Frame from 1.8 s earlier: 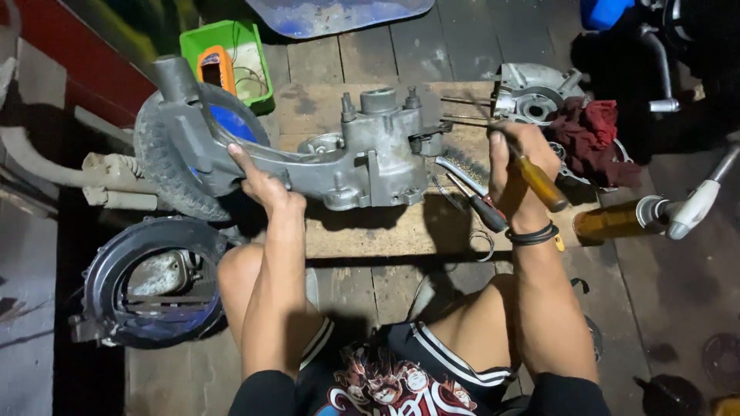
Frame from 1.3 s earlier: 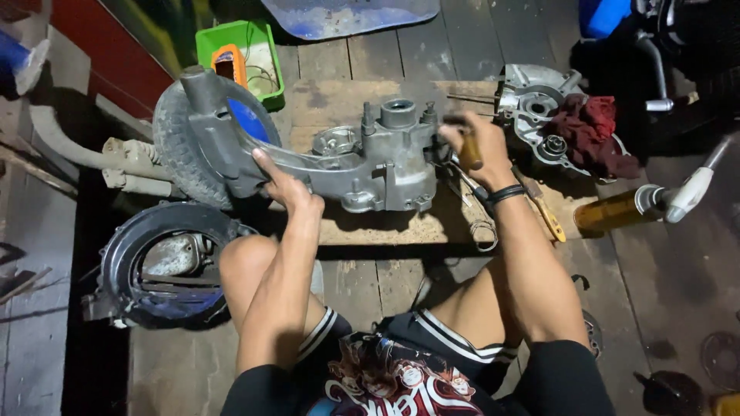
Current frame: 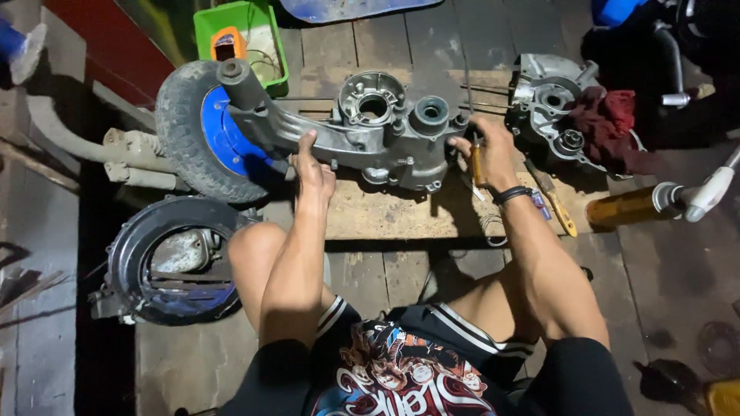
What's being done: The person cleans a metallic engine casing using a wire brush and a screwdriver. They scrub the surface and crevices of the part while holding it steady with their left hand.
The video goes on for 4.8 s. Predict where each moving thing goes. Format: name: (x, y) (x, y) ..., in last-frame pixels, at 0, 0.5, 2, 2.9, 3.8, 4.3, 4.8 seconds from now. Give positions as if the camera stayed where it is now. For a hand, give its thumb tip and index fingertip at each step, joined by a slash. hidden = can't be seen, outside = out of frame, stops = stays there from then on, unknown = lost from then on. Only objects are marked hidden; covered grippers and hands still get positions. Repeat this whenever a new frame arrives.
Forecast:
grey metal engine casing with long swingarm: (376, 141) (371, 143) (358, 149) (349, 158) (364, 154) stops
long screwdriver with amber handle: (473, 129) (462, 150) (437, 169) (478, 164) (484, 165) (513, 142) (500, 125)
left hand: (311, 123)/(304, 136) (303, 118)/(299, 130) (299, 156)/(308, 187) (308, 159)/(300, 169) (394, 161)/(384, 148) (336, 119)/(318, 124) (348, 141)/(350, 134)
right hand: (452, 139)/(463, 120) (438, 154)/(451, 135) (422, 183)/(426, 168) (465, 165)/(455, 150) (478, 157)/(479, 159) (496, 137)/(501, 126) (483, 117)/(484, 102)

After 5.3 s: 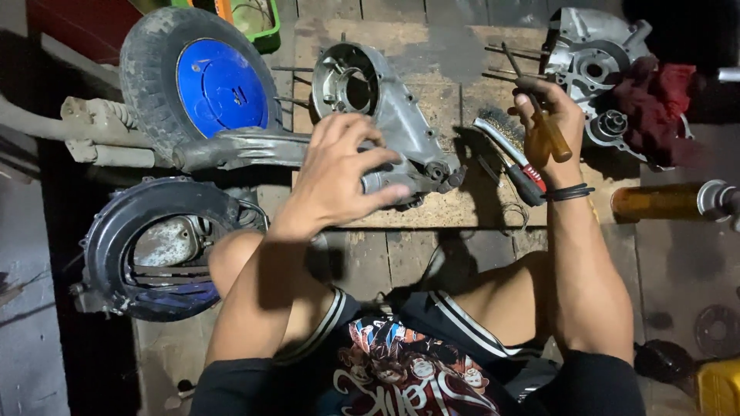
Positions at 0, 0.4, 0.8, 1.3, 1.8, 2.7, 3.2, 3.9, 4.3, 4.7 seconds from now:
grey metal engine casing with long swingarm: (379, 136) (371, 127) (370, 128) (372, 134) (373, 137) (372, 137) (358, 158) (355, 144) (353, 148) (359, 144)
long screwdriver with amber handle: (539, 110) (535, 109) (532, 110) (524, 114) (519, 120) (507, 123) (489, 142) (492, 142) (513, 157) hidden
left hand: (405, 193)/(400, 160) (421, 224)/(414, 178) (426, 213)/(411, 184) (427, 203)/(426, 186) (431, 201)/(418, 184) (432, 191)/(413, 177) (325, 165)/(316, 159) (237, 189)/(207, 140) (220, 167)/(186, 136) (193, 159)/(180, 139)
right hand: (520, 96)/(518, 83) (519, 97)/(517, 87) (514, 96)/(512, 87) (506, 102)/(504, 92) (495, 110)/(502, 95) (507, 133)/(507, 114) (521, 134)/(524, 130) (510, 134)/(510, 131) (442, 206)/(446, 158) (449, 189)/(458, 150)

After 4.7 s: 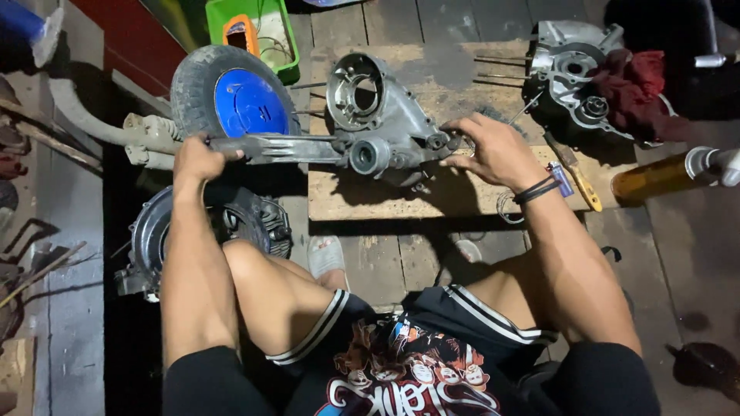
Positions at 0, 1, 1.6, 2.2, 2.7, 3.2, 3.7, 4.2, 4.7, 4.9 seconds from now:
grey metal engine casing with long swingarm: (364, 133) (358, 131) (368, 116) (381, 101) (386, 97) (383, 100) stops
left hand: (225, 155)/(215, 140) (253, 162)/(226, 149) (242, 92)/(227, 86) (263, 37)/(244, 37) (266, 36)/(242, 34) (265, 37)/(236, 34) (265, 40)/(236, 38) (266, 40)/(235, 36) (262, 40)/(237, 36) (265, 42)/(231, 39)
right hand: (445, 164)/(450, 129) (449, 129)/(464, 109) (467, 97)/(479, 61) (476, 83)/(497, 55) (473, 111)/(472, 108) (480, 105)/(481, 100) (469, 98)/(472, 98) (472, 98)/(477, 95) (470, 90)/(489, 58) (472, 93)/(489, 67)

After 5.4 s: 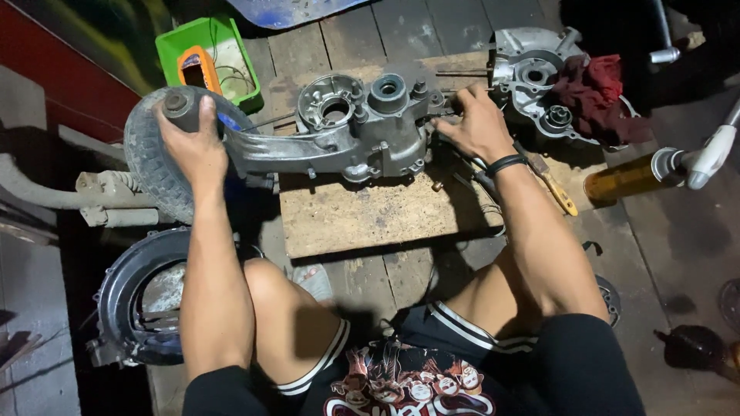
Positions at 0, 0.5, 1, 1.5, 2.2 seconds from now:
right hand: (434, 124)/(454, 113) (435, 119)/(448, 113) (439, 121)/(447, 110) (426, 134)/(439, 135) (427, 120)/(433, 120)

